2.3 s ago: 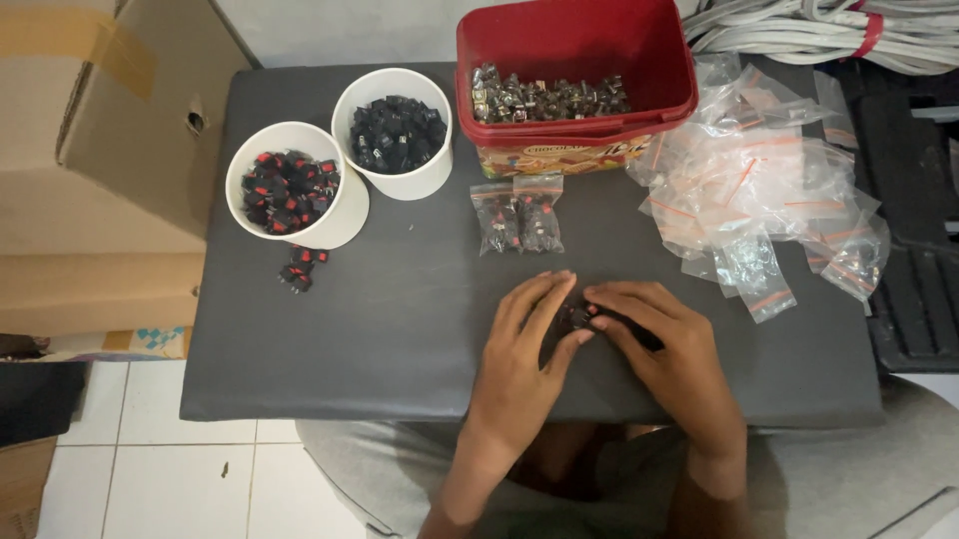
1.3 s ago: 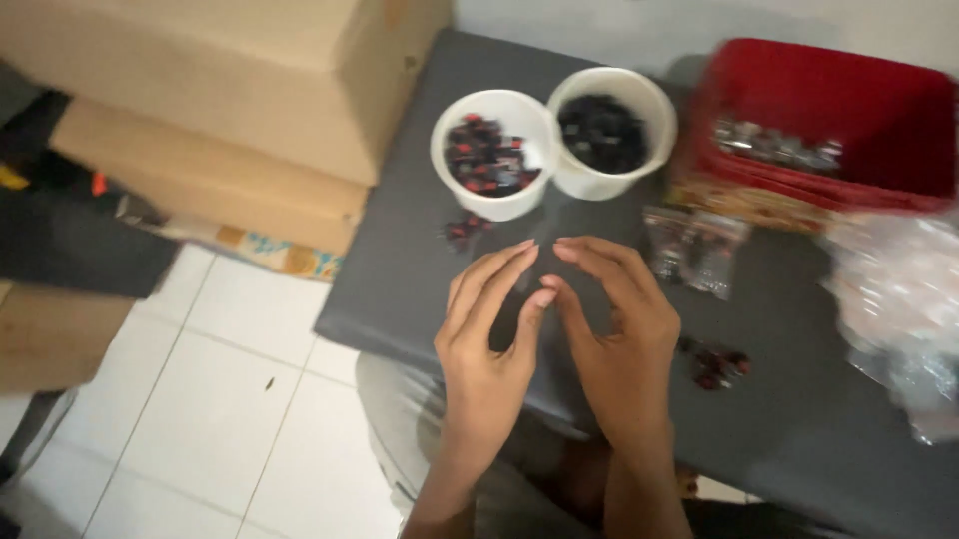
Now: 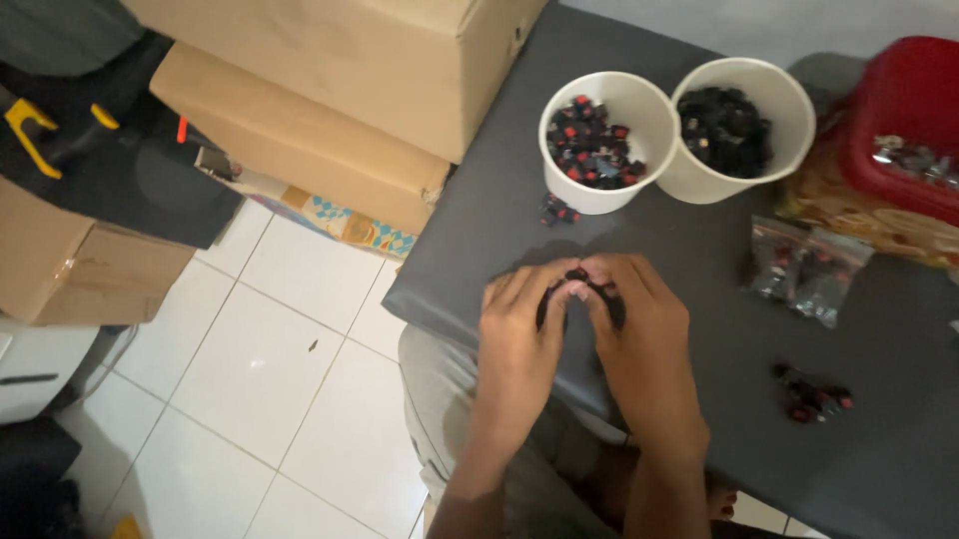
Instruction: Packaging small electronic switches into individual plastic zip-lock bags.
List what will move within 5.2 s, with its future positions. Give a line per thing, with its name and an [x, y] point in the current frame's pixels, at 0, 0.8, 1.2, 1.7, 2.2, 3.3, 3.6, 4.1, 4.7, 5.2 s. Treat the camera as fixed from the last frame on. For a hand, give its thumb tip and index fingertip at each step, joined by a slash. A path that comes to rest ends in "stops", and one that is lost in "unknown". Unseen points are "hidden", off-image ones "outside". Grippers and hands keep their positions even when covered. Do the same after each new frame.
pile of black and red switches: [811, 395] [811, 395] [820, 397] [831, 399] [819, 404] [805, 402] stops
bunch of black and red switches: [577, 275] [829, 383] [828, 391] hidden hidden hidden hidden hidden hidden hidden
small bunch of black and red switches: [559, 211] [559, 211] [559, 211] [559, 211] [559, 211] [559, 211] [548, 208] [554, 230] [544, 245] [558, 249]
left hand: [569, 285]/[576, 268] [858, 403]/[851, 383] [869, 409]/[862, 384] [821, 385]/[857, 359] [800, 379]/[853, 354] [602, 282]/[593, 253] [530, 252]/[525, 219] [525, 263]/[550, 210] [539, 251]/[537, 237] [548, 258]/[553, 233]
right hand: [583, 290]/[581, 273] [869, 400]/[885, 381] [926, 416]/[931, 397] [896, 414]/[886, 391] [872, 415]/[875, 389] [609, 273]/[612, 236] [547, 256]/[548, 215] [555, 257]/[551, 210] [552, 258]/[551, 230] [557, 256]/[555, 245]

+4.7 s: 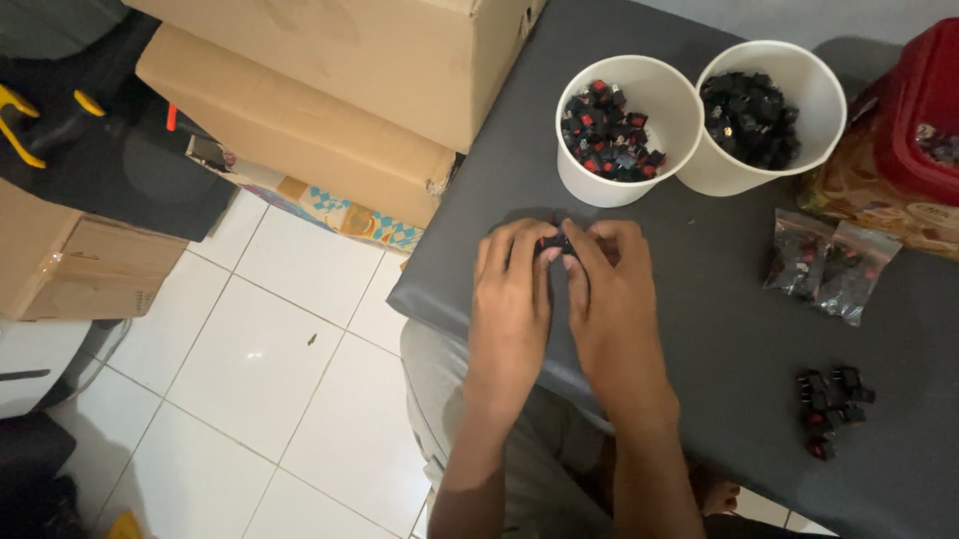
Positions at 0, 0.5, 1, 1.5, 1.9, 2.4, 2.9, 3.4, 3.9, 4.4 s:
pile of black and red switches: [830, 406] [830, 406] [830, 406] [844, 408] [854, 410] [837, 403] [828, 401] [835, 401] [866, 401] [845, 398]
small bunch of black and red switches: [556, 241] [571, 246] [578, 251] [787, 360] hidden hidden hidden hidden hidden hidden
left hand: [555, 249]/[554, 234] [564, 257]/[570, 230] [574, 261]/[580, 248] [828, 382]/[823, 367] [865, 402]/[859, 381] [873, 443]/[869, 365] [868, 442]/[886, 365] [890, 452]/[896, 369] [930, 439]/[951, 377] outside
right hand: [567, 256]/[567, 227] [574, 254]/[571, 242] [595, 261]/[589, 249] [853, 387]/[855, 368] [911, 424]/[903, 397] [847, 424]/[872, 379] [876, 436]/[872, 387] [881, 435]/[878, 396] [920, 444]/[908, 400] outside

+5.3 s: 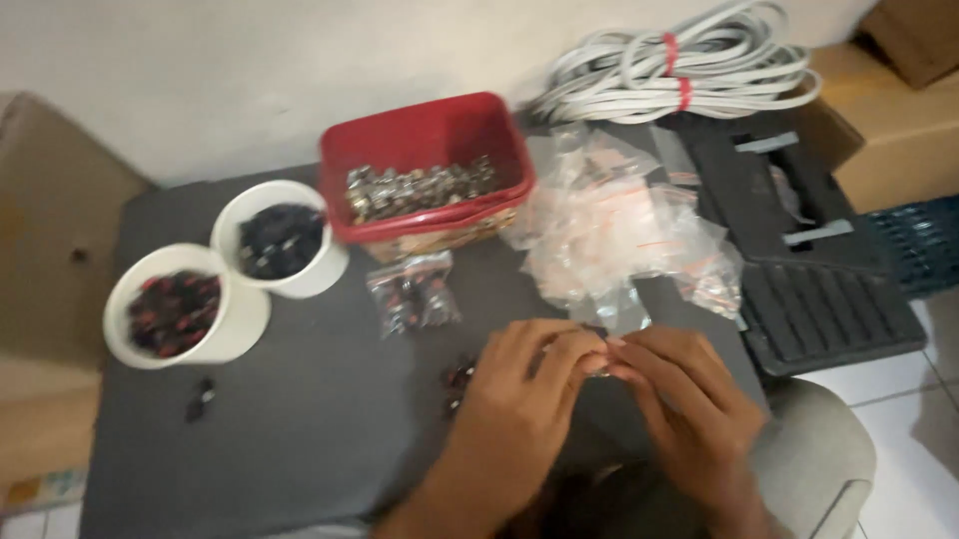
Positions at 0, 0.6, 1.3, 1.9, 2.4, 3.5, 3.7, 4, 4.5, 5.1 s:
small clear zip-lock bag: [602, 356] [477, 371] [505, 383] [493, 388] [482, 371] [482, 400] [468, 385] [496, 420] [515, 380] [486, 360]
left hand: [598, 358]/[600, 349] [460, 341]/[462, 344] [487, 398]/[493, 396] [487, 447]/[473, 394] [492, 408]/[468, 375] [483, 472]/[447, 430] [476, 453]/[444, 424] [497, 489]/[473, 430] [505, 443]/[481, 426] [496, 408]/[484, 359]
right hand: [619, 367]/[615, 350] [509, 360]/[473, 324] [504, 385]/[505, 391] [484, 379]/[505, 385] [493, 358]/[493, 348] [540, 433]/[503, 421] [539, 426]/[499, 411] [528, 453]/[503, 438] [526, 401]/[509, 396] [533, 370]/[506, 372]

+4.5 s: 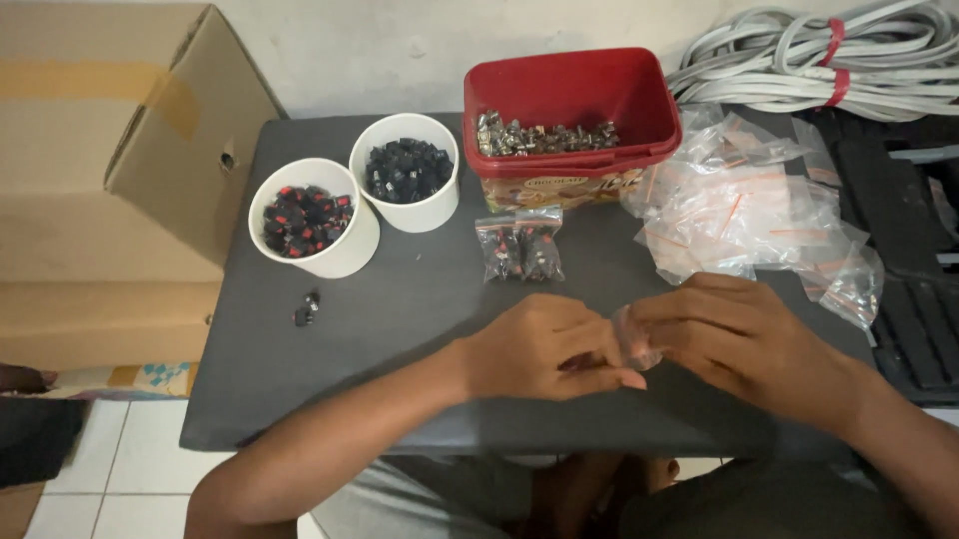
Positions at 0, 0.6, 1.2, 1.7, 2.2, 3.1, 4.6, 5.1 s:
small clear zip-lock bag: [634, 338] [602, 313] [592, 300] [594, 298] [591, 313] [607, 305] [574, 293] [584, 301]
left hand: [635, 388]/[607, 370] [633, 350]/[626, 300] [612, 339]/[612, 266] [611, 330]/[602, 251] [622, 358]/[615, 265] [621, 351]/[621, 265] [603, 324]/[584, 248] [604, 339]/[593, 266]
right hand: [663, 350]/[643, 344] [664, 326]/[642, 320] [605, 366]/[585, 340] [622, 338]/[614, 315] [617, 326]/[624, 304] [639, 311]/[626, 312] [602, 343]/[595, 316] [615, 297]/[625, 289]

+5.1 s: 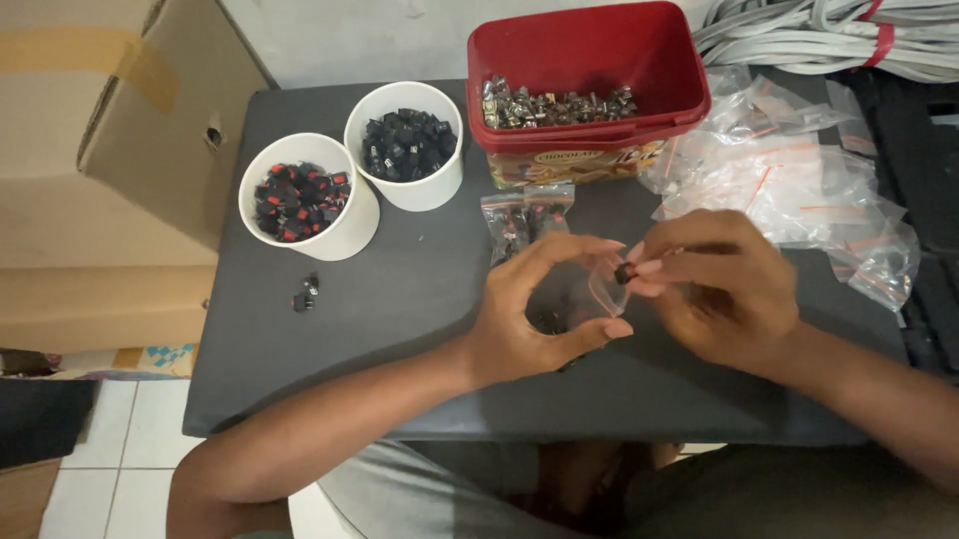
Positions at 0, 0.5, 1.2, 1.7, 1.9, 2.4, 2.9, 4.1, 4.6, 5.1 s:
small clear zip-lock bag: [602, 287] [605, 292] [600, 286] [619, 299] [610, 302] [617, 301] [610, 304] stops
black and red rocker switch: hidden hidden hidden hidden hidden hidden hidden hidden [640, 247] [622, 276]
left hand: [624, 328]/[613, 249] [623, 333]/[607, 253] [618, 324]/[611, 243] [642, 338]/[638, 259] [638, 340]/[631, 267] [638, 346]/[628, 263] [631, 345]/[623, 266] [627, 334]/[620, 261] stops
right hand: [635, 282]/[648, 275] [683, 306]/[668, 310] [616, 351]/[613, 323] [646, 288]/[657, 275] [625, 300]/[637, 283] [697, 281]/[662, 248] [578, 331]/[585, 336] [584, 337]/[570, 316] [668, 244]/[650, 232] [656, 286]/[626, 283]

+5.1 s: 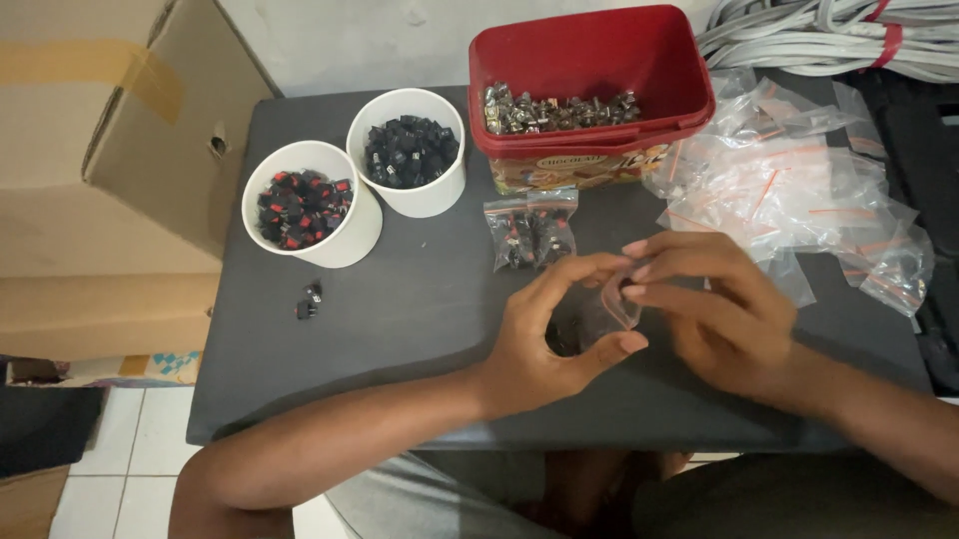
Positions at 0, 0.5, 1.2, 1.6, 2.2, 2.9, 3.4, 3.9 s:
small clear zip-lock bag: [611, 305] [595, 293] [598, 290] [602, 286] [615, 299] [624, 297] [624, 298] [621, 306]
left hand: [636, 342]/[625, 267] [620, 323]/[603, 251] [618, 327]/[603, 246] [624, 325]/[608, 241] [637, 339]/[628, 254] [644, 340]/[640, 266] [639, 339]/[632, 266] [621, 312]/[633, 273]
right hand: [663, 293]/[632, 290] [617, 295]/[607, 274] [597, 338]/[599, 334] [623, 280]/[619, 253] [644, 310]/[633, 277] [652, 302]/[630, 293] [675, 298]/[658, 288] [666, 354]/[630, 298]

